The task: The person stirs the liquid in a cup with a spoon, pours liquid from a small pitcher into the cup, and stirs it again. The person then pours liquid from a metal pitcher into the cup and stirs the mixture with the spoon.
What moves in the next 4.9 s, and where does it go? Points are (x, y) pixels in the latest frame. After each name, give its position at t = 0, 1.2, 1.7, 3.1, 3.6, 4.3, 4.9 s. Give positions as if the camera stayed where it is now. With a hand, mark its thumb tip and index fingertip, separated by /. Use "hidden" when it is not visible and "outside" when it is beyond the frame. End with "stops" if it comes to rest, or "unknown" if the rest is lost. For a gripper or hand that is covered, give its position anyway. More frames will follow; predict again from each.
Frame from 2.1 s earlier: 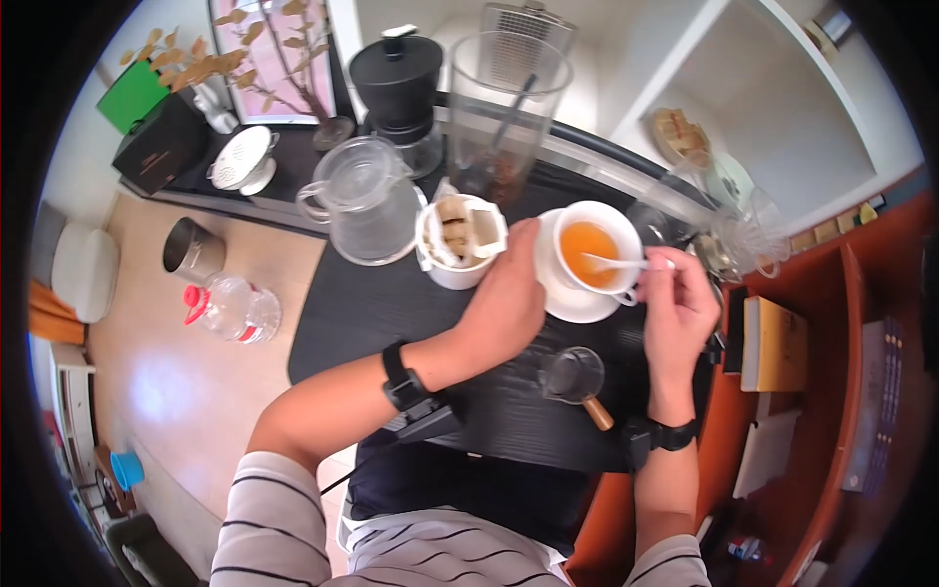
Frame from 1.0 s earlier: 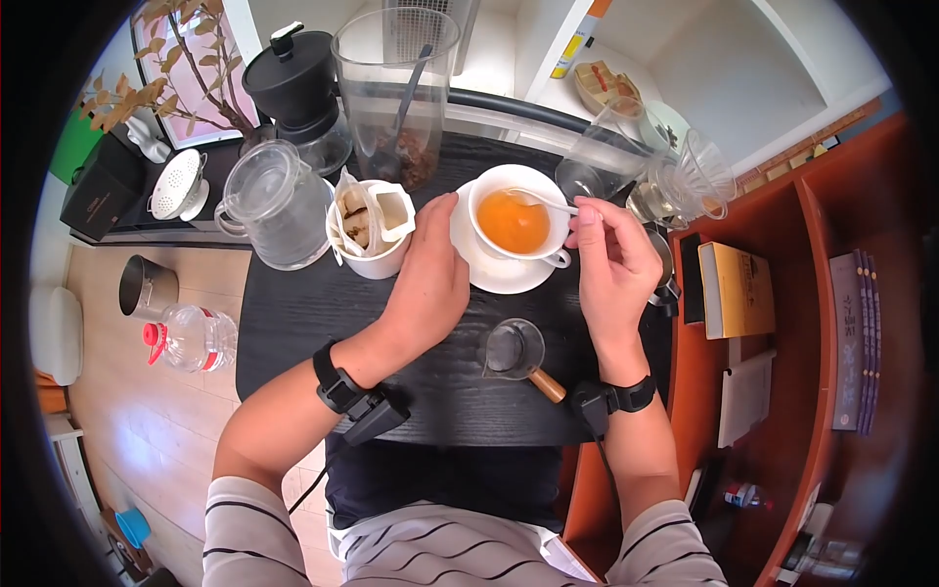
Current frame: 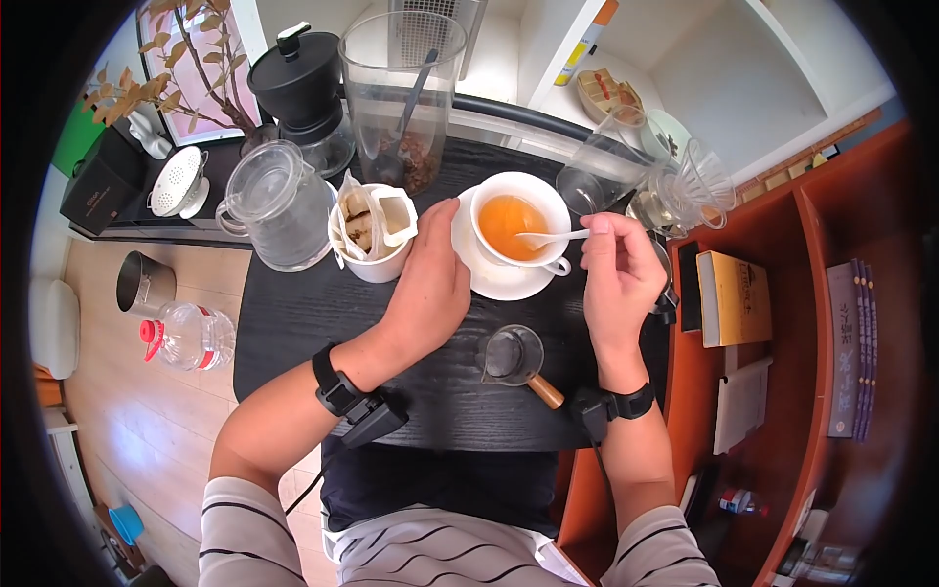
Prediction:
small white spoon: (555, 238) (555, 237) (536, 230) (548, 227) (548, 229) (557, 243) (546, 253)
white cup with saucer: (516, 227) (516, 227) (516, 227) (515, 227) (515, 237) (513, 251) (513, 252)

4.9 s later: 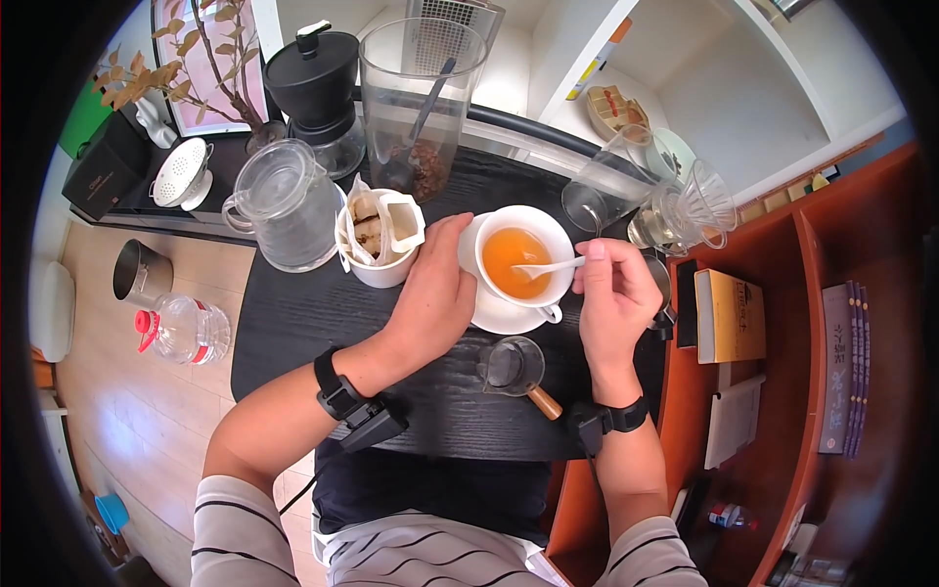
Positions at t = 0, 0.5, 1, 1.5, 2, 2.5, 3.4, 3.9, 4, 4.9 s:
small white spoon: (552, 267) (540, 258) (544, 242) (559, 257) (548, 258) (562, 257) (572, 254) (570, 264) (552, 270) (548, 266)
right hand: (584, 246)/(582, 243) (576, 246)/(577, 247) (577, 245)/(581, 248) (585, 246)/(588, 244) (571, 249)/(576, 250) (565, 257)/(574, 244) (585, 251)/(587, 251) (583, 254)/(585, 252) (570, 261)/(572, 259) (571, 257)/(572, 258)

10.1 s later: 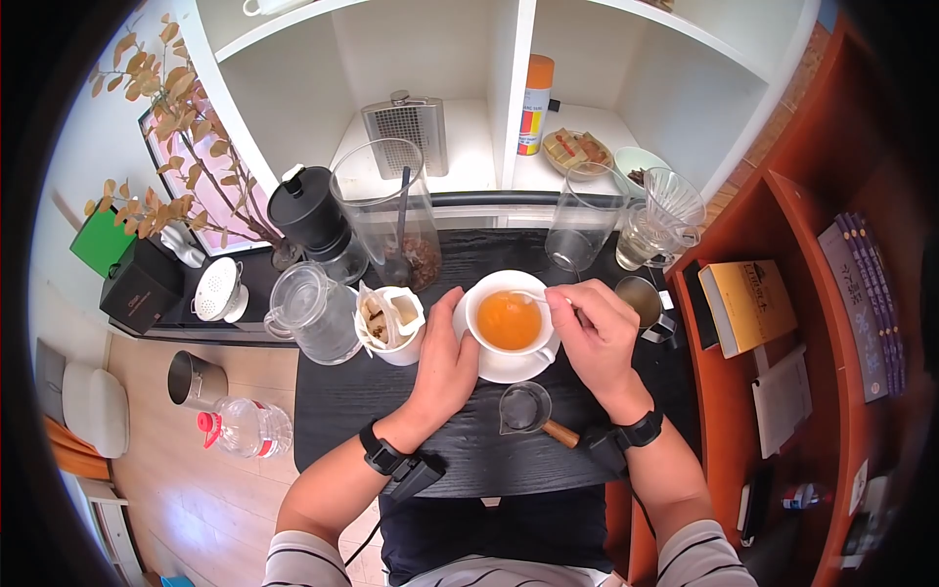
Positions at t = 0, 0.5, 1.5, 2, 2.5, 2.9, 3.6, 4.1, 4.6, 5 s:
small white spoon: (534, 298) (536, 317) (525, 319) (522, 308) (528, 296) (529, 300) (518, 319) (523, 300) (530, 296) (541, 308)
right hand: (547, 297)/(551, 292) (545, 303)/(547, 296) (536, 308)/(540, 303) (535, 310)/(537, 305) (540, 303)/(544, 299) (541, 304)/(543, 299) (535, 309)/(537, 304) (541, 300)/(545, 298) (544, 299)/(548, 295) (549, 298)/(552, 294)

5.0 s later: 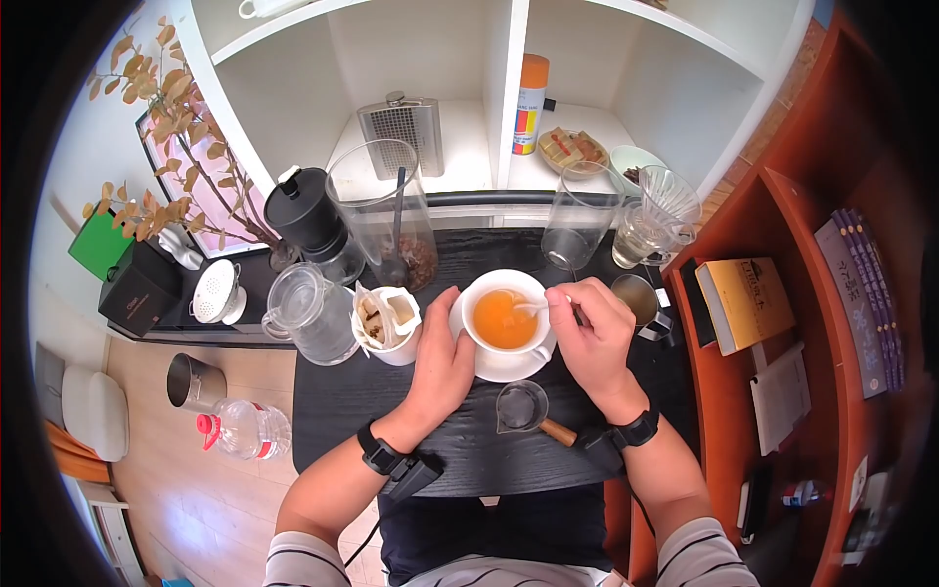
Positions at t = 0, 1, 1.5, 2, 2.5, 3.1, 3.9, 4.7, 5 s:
small white spoon: (537, 307) (520, 300) (532, 293) (541, 309) (535, 315) (515, 305) (530, 319) (526, 323) (532, 300)

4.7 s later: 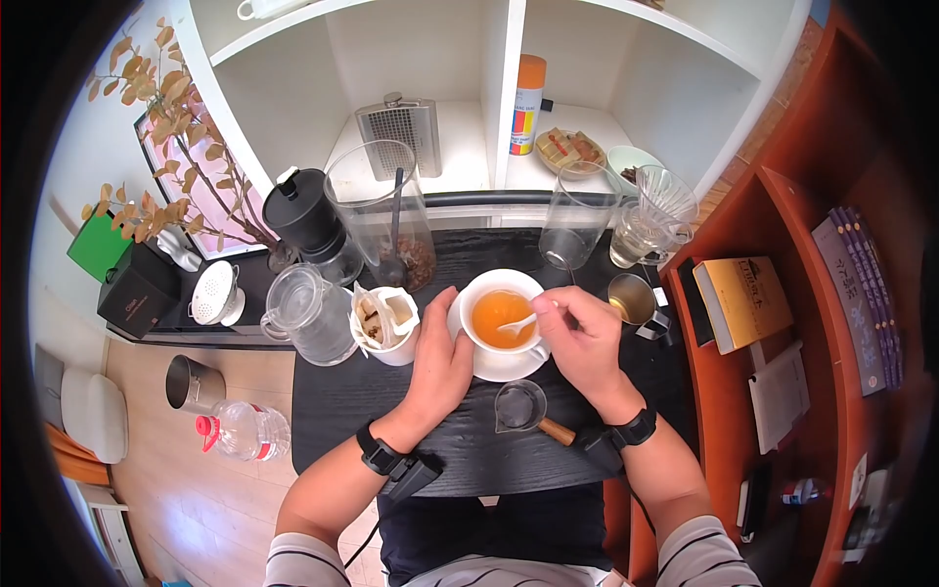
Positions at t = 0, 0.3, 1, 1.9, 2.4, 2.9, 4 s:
small white spoon: (524, 323) (530, 299) (528, 286) (532, 287) (522, 311) (529, 279) (520, 292)
right hand: (533, 304)/(535, 295) (540, 297)/(543, 293) (553, 290)/(549, 279) (557, 289)/(551, 282) (531, 303)/(532, 296) (553, 292)/(551, 281) (540, 298)/(541, 285)

